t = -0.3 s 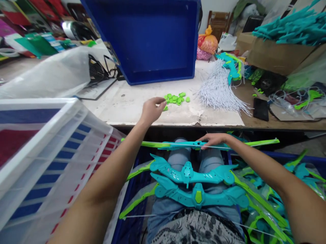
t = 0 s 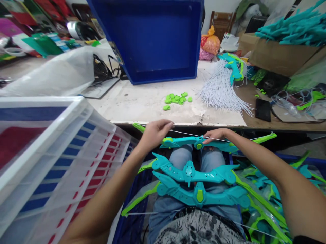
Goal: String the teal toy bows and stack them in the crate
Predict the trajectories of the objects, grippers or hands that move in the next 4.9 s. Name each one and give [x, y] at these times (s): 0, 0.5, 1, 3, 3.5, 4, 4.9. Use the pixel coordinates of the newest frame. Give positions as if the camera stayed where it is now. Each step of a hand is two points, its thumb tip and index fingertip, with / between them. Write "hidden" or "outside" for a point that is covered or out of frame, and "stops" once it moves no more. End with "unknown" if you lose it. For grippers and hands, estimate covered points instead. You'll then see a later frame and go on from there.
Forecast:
teal toy bow with green tips: [198, 143] [212, 123] [213, 82] [103, 200] hidden hidden hidden
teal toy bow with green tips: [200, 195] [200, 195] [200, 195] [200, 195] [200, 195] [200, 195] [204, 177]
teal toy bow without green center cap: [190, 173] [190, 173] [190, 173] [190, 173] [190, 173] [192, 156] [197, 163]
left hand: [174, 125]/[175, 127] [137, 113]/[143, 113] [219, 104]/[207, 103] [93, 213]/[94, 195] unknown
right hand: [204, 145]/[202, 148] [218, 130]/[213, 107] [218, 88]/[215, 60] unknown

